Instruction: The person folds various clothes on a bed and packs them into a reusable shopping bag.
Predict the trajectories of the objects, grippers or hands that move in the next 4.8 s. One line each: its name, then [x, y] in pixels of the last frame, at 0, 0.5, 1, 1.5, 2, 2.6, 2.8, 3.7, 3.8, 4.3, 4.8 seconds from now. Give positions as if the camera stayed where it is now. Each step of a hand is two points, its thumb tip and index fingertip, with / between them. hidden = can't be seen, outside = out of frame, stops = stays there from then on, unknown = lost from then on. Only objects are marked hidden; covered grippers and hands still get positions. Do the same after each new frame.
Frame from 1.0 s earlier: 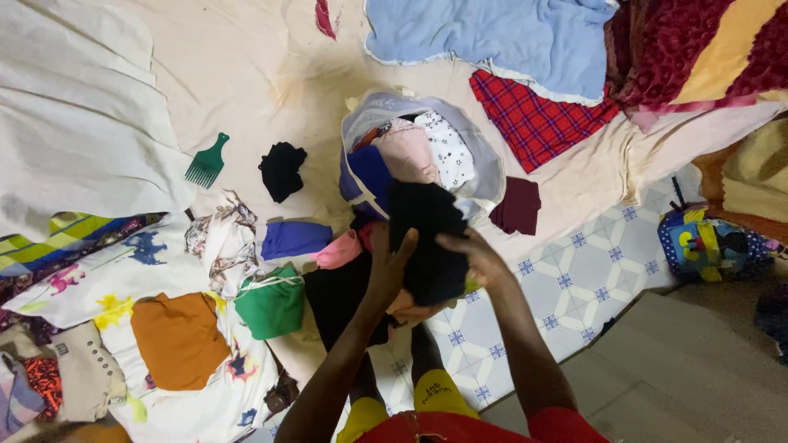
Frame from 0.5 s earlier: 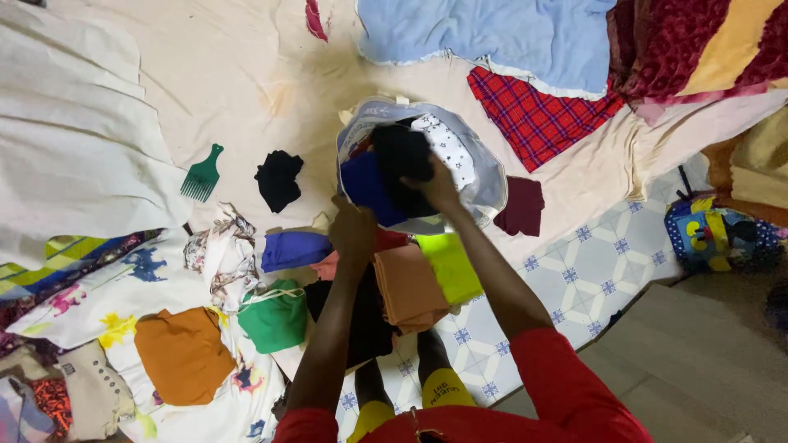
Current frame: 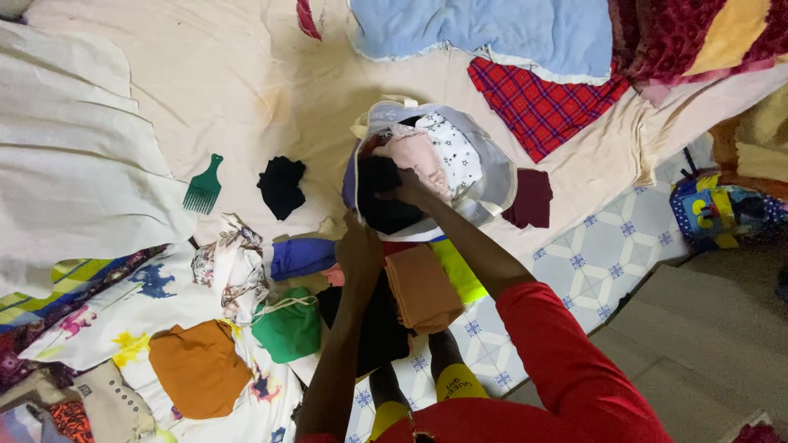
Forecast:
black folded garment: [384, 194] [379, 197] [416, 174] [477, 173] [394, 183] [382, 188] [386, 187] [385, 183] [386, 184] [392, 182] [402, 187]
royal blue folded garment: [351, 185] [351, 185] [373, 183] [425, 181] [362, 194] hidden hidden hidden hidden hidden hidden
pale reusable shopping bag: [431, 170] [432, 172] [425, 168] [411, 166] [430, 169] [434, 172] [434, 171] [434, 178] [435, 178] [437, 175] [455, 173]
left hand: [370, 228]/[350, 208] [372, 229]/[354, 212] [368, 222]/[345, 205] [378, 198]/[342, 187] [363, 213]/[344, 197] [364, 217]/[349, 198] [366, 219]/[351, 199] [376, 223]/[369, 217] [373, 225]/[369, 220] [377, 224]/[361, 204] [412, 214]/[395, 186]
right hand: [378, 199]/[380, 170] [376, 200]/[377, 176] [422, 181]/[419, 158] [473, 170]/[460, 145] [391, 180]/[384, 168] [372, 192]/[377, 164] [375, 186]/[378, 159] [365, 218]/[357, 196] [365, 217]/[357, 191] [368, 210]/[360, 181] [447, 165]/[474, 150]

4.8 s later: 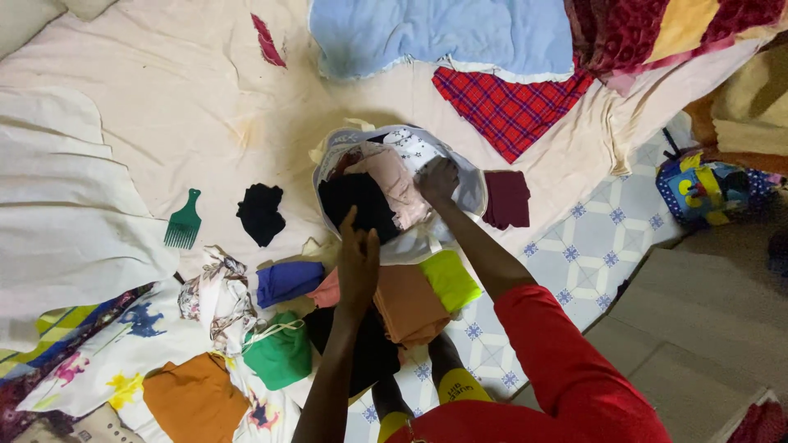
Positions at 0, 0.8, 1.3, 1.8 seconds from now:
white star-print garment: [415, 154] [415, 150] [417, 171] [424, 223]
left hand: [374, 232]/[354, 206] [386, 256]/[372, 229] [377, 224]/[384, 206] [400, 224]/[414, 211]
right hand: [418, 173]/[443, 156] [421, 167]/[440, 156] [417, 191]/[434, 164] [430, 248]/[450, 204]

